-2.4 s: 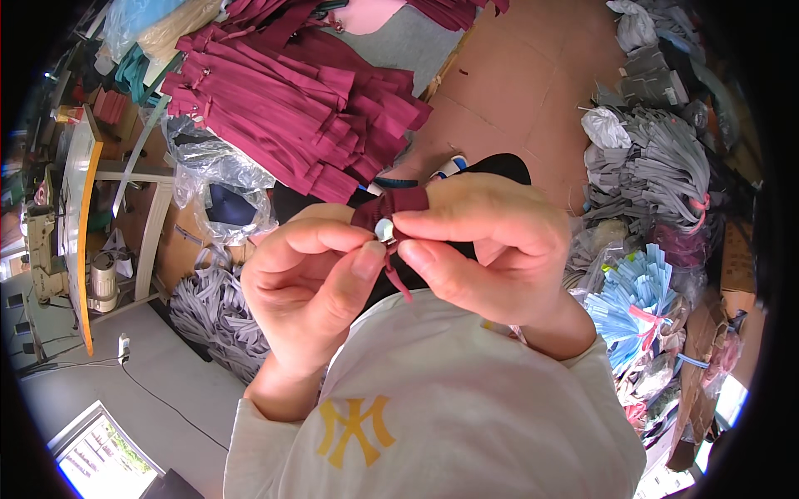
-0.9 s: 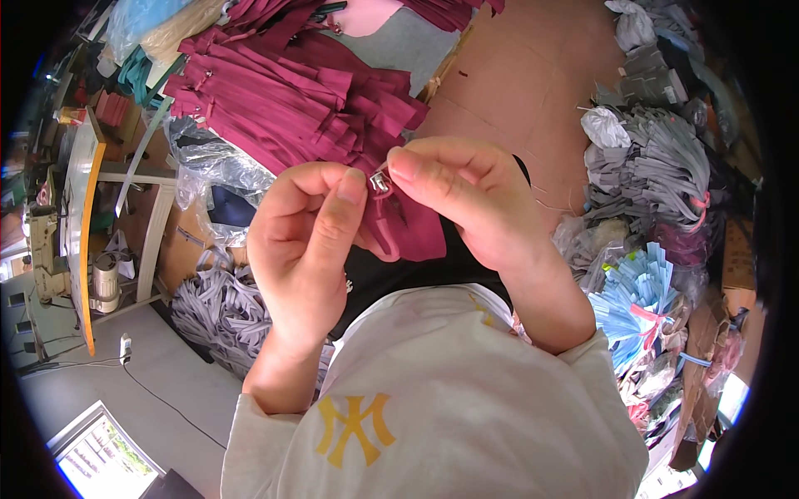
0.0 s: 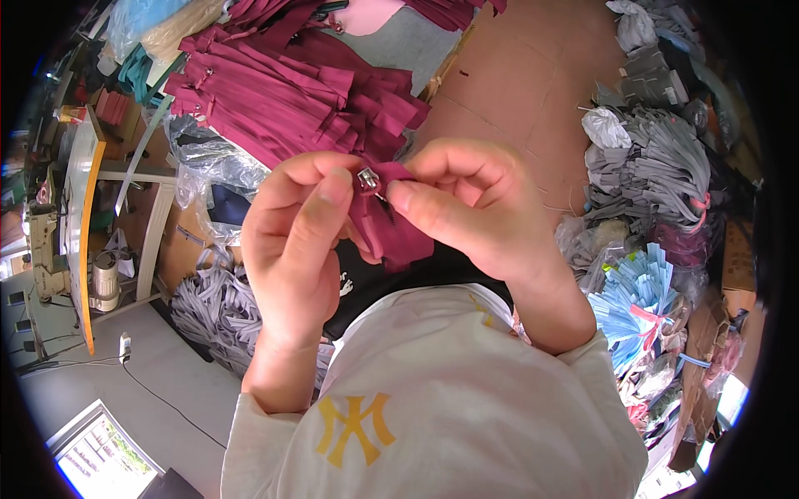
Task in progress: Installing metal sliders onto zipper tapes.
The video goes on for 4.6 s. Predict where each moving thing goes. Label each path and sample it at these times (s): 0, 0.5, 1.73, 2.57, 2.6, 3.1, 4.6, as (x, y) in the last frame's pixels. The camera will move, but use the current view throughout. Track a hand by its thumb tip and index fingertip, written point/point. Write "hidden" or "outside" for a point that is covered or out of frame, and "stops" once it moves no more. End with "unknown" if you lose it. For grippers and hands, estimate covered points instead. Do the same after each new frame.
maroon zipper tape: (393, 227) (395, 234) (405, 255) (399, 253) (399, 253) (389, 227) (416, 196)
metal slider with pink pull: (368, 180) (380, 192) (391, 216) (383, 223) (383, 224) hidden (409, 202)
left hand: (329, 181)/(348, 163) (355, 197)/(364, 177) (385, 241)/(385, 206) (363, 220)/(379, 205) (362, 219)/(378, 205) (389, 243)/(398, 212) (373, 199)/(403, 212)
right hand: (399, 197)/(396, 199) (402, 204)/(407, 210) (407, 202)/(416, 200) (406, 201)/(402, 196) (406, 202)/(401, 195) (397, 204)/(395, 194) (411, 90)/(390, 98)

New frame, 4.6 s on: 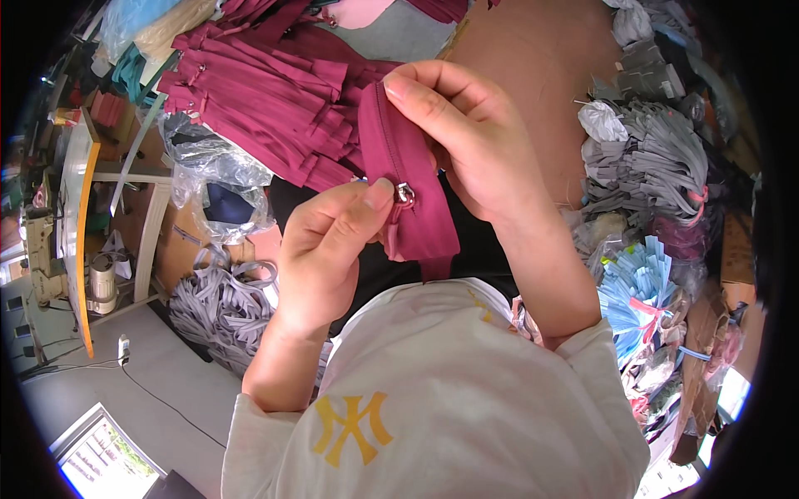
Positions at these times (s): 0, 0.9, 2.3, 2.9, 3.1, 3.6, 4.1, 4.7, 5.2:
maroon zipper tape: (412, 187) (355, 199) (305, 132) (337, 175) (343, 172) (347, 168) (362, 159) (363, 182) (367, 184)
metal slider with pink pull: (404, 193) (346, 204) (326, 151) (334, 167) (341, 156) hidden hidden hidden hidden
left hand: (368, 191)/(399, 205) (260, 243)/(328, 148) (336, 192)/(324, 150) (297, 190)/(304, 143) (314, 174)/(327, 139) (354, 206)/(348, 177) (344, 186)/(355, 178) (340, 168)/(359, 159) (345, 169)/(356, 168)
right hand: (405, 80)/(384, 89) (403, 205)/(401, 191) (345, 139)/(334, 131) (347, 143)/(346, 159) (353, 144)/(357, 148) (361, 157)/(338, 142) (393, 105)/(367, 92) (375, 132)/(358, 123) (383, 137)/(361, 125)

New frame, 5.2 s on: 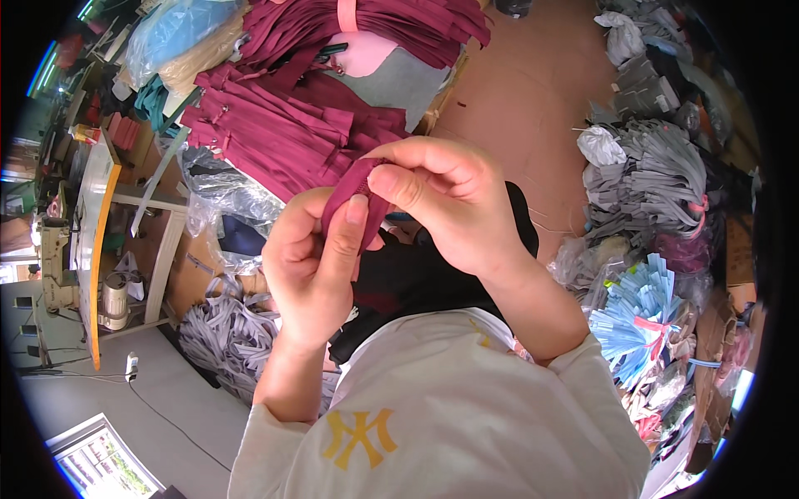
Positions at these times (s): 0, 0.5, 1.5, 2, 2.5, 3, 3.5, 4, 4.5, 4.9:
maroon zipper tape: (370, 218) (371, 221) (369, 226) (377, 223) (372, 228) (378, 226) (348, 208) (353, 219) (349, 219) (375, 233)
metal slider with pink pull: hidden hidden (366, 179) (375, 180) (369, 187) (376, 188) (354, 177) (369, 191) (369, 195) (382, 181)
left hand: (351, 206)/(361, 205) (345, 208)/(353, 201) (350, 205)/(351, 191) (357, 207)/(356, 192) (340, 205)/(362, 197) (370, 220)/(372, 204) (352, 224)/(360, 200) (355, 227)/(365, 207) (357, 231)/(362, 213) (358, 221)/(367, 209)
right hand: (381, 179)/(364, 169) (380, 180)/(366, 169) (383, 185)/(368, 161) (387, 189)/(370, 172) (388, 188)/(365, 170) (393, 187)/(375, 176) (391, 176)/(375, 156) (384, 182)/(367, 178) (377, 203)/(365, 197) (397, 186)/(373, 192)

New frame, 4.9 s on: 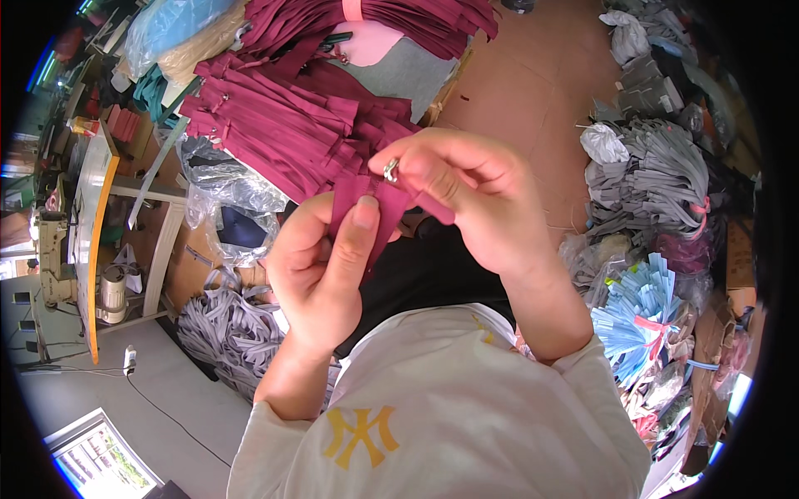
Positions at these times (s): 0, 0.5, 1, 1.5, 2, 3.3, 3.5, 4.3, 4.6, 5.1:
maroon zipper tape: (381, 225) (379, 224) (377, 225) (378, 228) (372, 222) (363, 214) (364, 212) (359, 203) (358, 208) (385, 230)
metal slider with pink pull: (391, 170) (398, 165) (389, 185) (381, 195) (359, 175) (334, 184) (338, 185) (341, 195) (345, 197) (362, 232)
left hand: (364, 212)/(373, 199) (364, 214)/(369, 194) (372, 222)/(370, 206) (375, 221)/(371, 213) (348, 208)/(352, 187) (309, 230)/(303, 172) (310, 229)/(306, 173) (324, 220)/(321, 181) (332, 224)/(332, 190) (348, 238)/(320, 200)
right hand: (406, 176)/(380, 182) (418, 153)/(384, 154) (408, 172)/(384, 178) (391, 181)/(375, 183) (389, 204)/(381, 179) (381, 204)/(384, 201) (379, 203)/(389, 198) (387, 201)/(391, 191) (384, 204)/(388, 192) (397, 238)/(396, 218)

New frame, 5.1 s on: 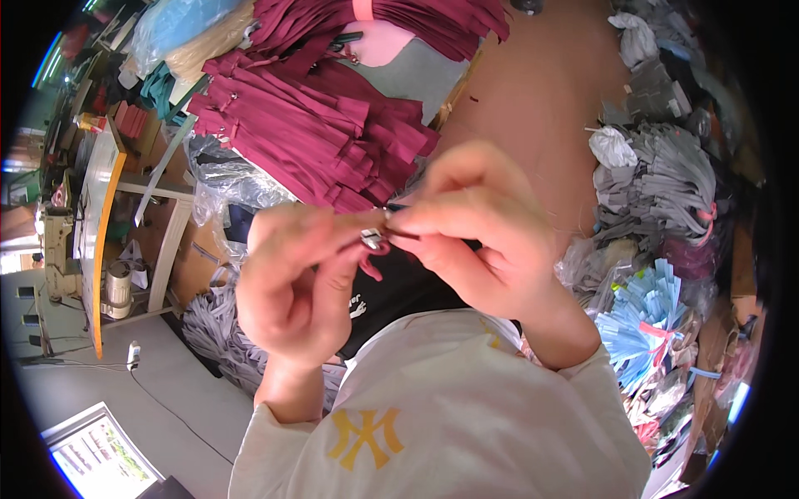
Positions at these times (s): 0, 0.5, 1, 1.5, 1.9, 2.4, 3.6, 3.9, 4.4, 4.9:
maroon zipper tape: (395, 236) (395, 238) (412, 234) (403, 244) (389, 240) (401, 230) (389, 211) (392, 208) (384, 213) (389, 222)
metal slider with pink pull: (371, 238) (399, 290) (407, 292) (405, 299) (411, 290) (399, 265) (394, 236) (392, 225) (390, 236) (398, 247)
left hand: (356, 243)/(328, 205) (389, 286)/(374, 284) (403, 289)/(392, 286) (375, 270)/(341, 289) (383, 280)/(362, 284) (376, 281)/(376, 254) (386, 257)/(385, 248) (383, 256)/(372, 226) (386, 261)/(374, 236) (387, 268)/(380, 252)
right hand: (406, 244)/(406, 224) (420, 272)/(417, 257) (420, 271)/(422, 261) (420, 272)/(418, 264) (418, 273)/(414, 252) (419, 269)/(420, 250) (416, 245)/(426, 237) (416, 240)/(421, 225) (410, 252)/(417, 234) (417, 258)/(426, 240)

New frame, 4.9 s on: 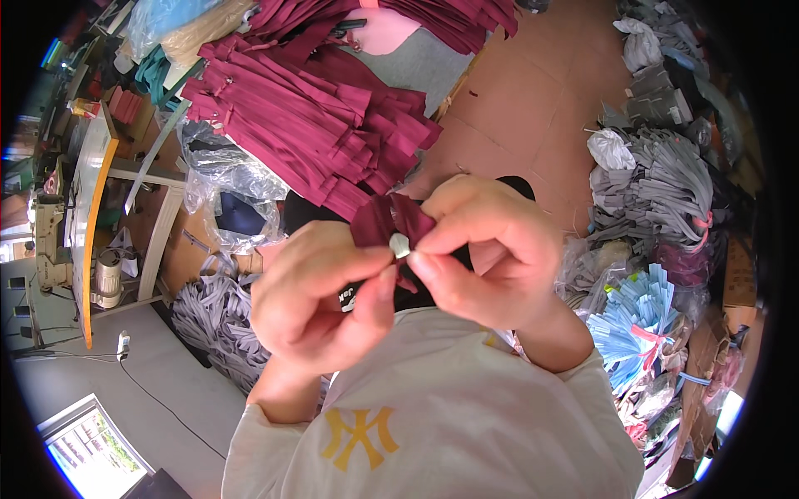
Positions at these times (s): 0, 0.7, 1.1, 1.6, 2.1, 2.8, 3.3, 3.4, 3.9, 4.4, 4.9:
maroon zipper tape: (391, 218) (377, 231) (360, 194) (357, 198) (377, 221) (377, 196) (371, 180) (370, 177) (351, 185) (340, 182) (309, 180)
metal slider with pink pull: (399, 245) (349, 191) (343, 195) (355, 208) (370, 193) (385, 201) (381, 189) (380, 188) (355, 188) (350, 191) (309, 180)
left hand: (386, 266)/(380, 250) (309, 204)/(335, 188) (305, 185)/(325, 172) (313, 181)/(328, 173) (338, 162)/(341, 170) (350, 141)/(360, 146) (322, 145)/(328, 148) (323, 137)/(327, 144) (296, 135)/(314, 140) (280, 146)/(288, 143) (230, 152)/(244, 152)
right hand: (419, 257)/(430, 240) (391, 244)/(410, 181) (390, 226)/(390, 214) (382, 233)/(393, 229) (400, 199)/(392, 206) (404, 213)/(396, 221) (402, 211)/(395, 219) (402, 212)/(394, 217) (385, 202)/(382, 188) (358, 197)/(357, 199) (345, 248)/(359, 243)

